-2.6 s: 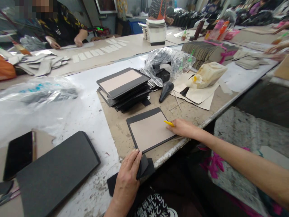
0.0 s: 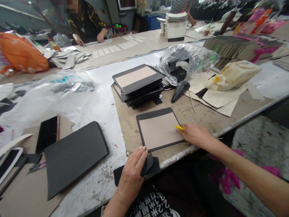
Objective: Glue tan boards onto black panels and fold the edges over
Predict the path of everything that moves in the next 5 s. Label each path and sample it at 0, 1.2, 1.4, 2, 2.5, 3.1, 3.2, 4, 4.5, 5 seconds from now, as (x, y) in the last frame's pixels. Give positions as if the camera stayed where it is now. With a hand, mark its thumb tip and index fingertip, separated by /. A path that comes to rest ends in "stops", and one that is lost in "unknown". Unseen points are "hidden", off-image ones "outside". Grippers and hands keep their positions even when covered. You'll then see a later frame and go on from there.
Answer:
yellow-handled glue brush: (191, 132) (190, 132) (189, 132) (190, 131) (191, 131) (192, 132) (198, 135) (203, 138) (196, 127) (187, 117)
left hand: (134, 169)/(148, 152) (135, 168)/(150, 151) (136, 168)/(149, 151) (133, 169)/(148, 151) (135, 168)/(149, 151) (134, 169)/(148, 152) (134, 170)/(148, 152) (135, 171)/(148, 155) (140, 161)/(152, 148) (140, 157)/(152, 147)
right hand: (178, 129)/(182, 132) (179, 130)/(182, 130) (178, 130)/(182, 130) (179, 129)/(182, 131) (179, 130)/(182, 130) (179, 130)/(182, 131) (181, 131)/(183, 133) (191, 136)/(184, 133) (185, 125)/(178, 122) (177, 115)/(174, 117)

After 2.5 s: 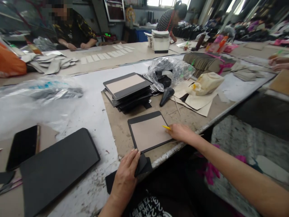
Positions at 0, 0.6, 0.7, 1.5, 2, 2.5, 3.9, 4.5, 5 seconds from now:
yellow-handled glue brush: (177, 131) (178, 131) (182, 133) (186, 136) (180, 126) (173, 119) (168, 116) stops
black strip pieces: (129, 174) (129, 173) (130, 173) (129, 177) (133, 168) stops
left hand: (127, 171)/(140, 153) (127, 172)/(140, 153) (127, 173)/(140, 154) (127, 173)/(140, 155) (132, 163)/(143, 149) (132, 159)/(144, 148) (131, 160)/(143, 148) (130, 161)/(143, 148) (129, 165)/(143, 148)
right hand: (167, 130)/(170, 130) (167, 131)/(170, 131) (168, 131)/(171, 133) (177, 134)/(171, 133) (171, 125)/(165, 123) (165, 117)/(162, 119) (157, 117)/(159, 115) stops

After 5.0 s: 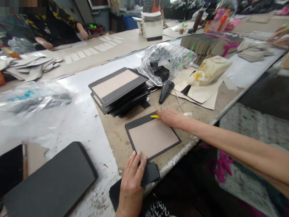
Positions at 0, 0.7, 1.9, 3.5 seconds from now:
black panel with tan board: (152, 136) (153, 137) (150, 154) (144, 175)
yellow-handled glue brush: (170, 115) (187, 120) (202, 164) (192, 165)
black strip pieces: (135, 183) (135, 181) (109, 189) (106, 208)
left hand: (132, 179)/(146, 157) (131, 176)/(146, 158) (111, 166)/(118, 159) (113, 178)/(117, 166)
right hand: (158, 117)/(159, 114) (172, 119)/(173, 119) (178, 154)/(181, 152) (170, 155)/(174, 153)

